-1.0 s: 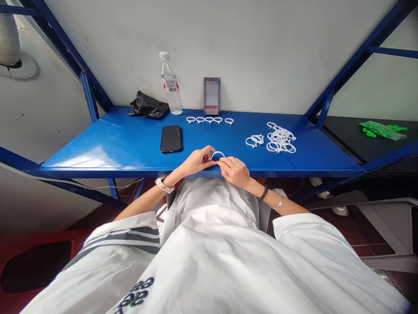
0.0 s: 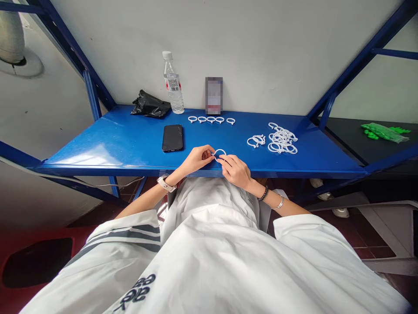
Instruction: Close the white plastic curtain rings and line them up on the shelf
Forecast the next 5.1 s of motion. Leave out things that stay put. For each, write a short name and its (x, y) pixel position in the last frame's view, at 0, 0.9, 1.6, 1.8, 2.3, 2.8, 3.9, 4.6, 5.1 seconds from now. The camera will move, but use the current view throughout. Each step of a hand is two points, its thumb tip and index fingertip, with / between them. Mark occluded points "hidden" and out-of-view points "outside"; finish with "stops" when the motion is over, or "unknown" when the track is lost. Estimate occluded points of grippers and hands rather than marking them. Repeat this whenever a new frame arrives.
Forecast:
right hand: (224, 165)/(216, 160) (224, 165)/(213, 157) (223, 166)/(216, 163) (223, 166)/(216, 163) (223, 166)/(215, 163) (223, 166)/(215, 163) (225, 165)/(217, 156) (225, 164)/(215, 152) (224, 163)/(214, 151)

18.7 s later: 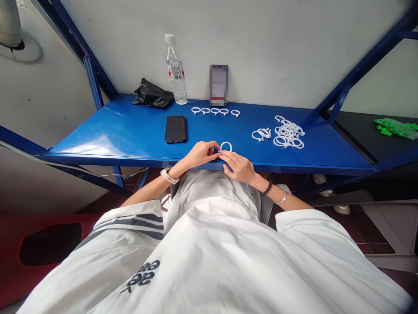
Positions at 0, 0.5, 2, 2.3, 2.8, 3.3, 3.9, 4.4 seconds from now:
right hand: (225, 164)/(216, 156) (225, 165)/(217, 158) (224, 163)/(218, 157) (224, 163)/(218, 158) (224, 163)/(219, 157) (223, 163)/(217, 157) (224, 168)/(217, 162) (219, 176)/(212, 169)

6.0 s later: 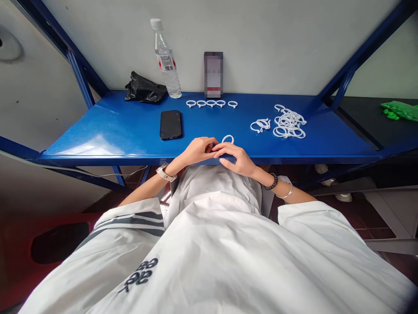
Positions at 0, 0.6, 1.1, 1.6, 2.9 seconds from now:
left hand: (219, 152)/(216, 151) (229, 149)/(212, 152) (226, 146)/(216, 151) (221, 143)/(214, 149) (221, 150)/(220, 147)
right hand: (220, 159)/(215, 160) (235, 139)/(223, 130) (236, 135)/(222, 126) (225, 147)/(221, 145) (227, 146)/(228, 146)

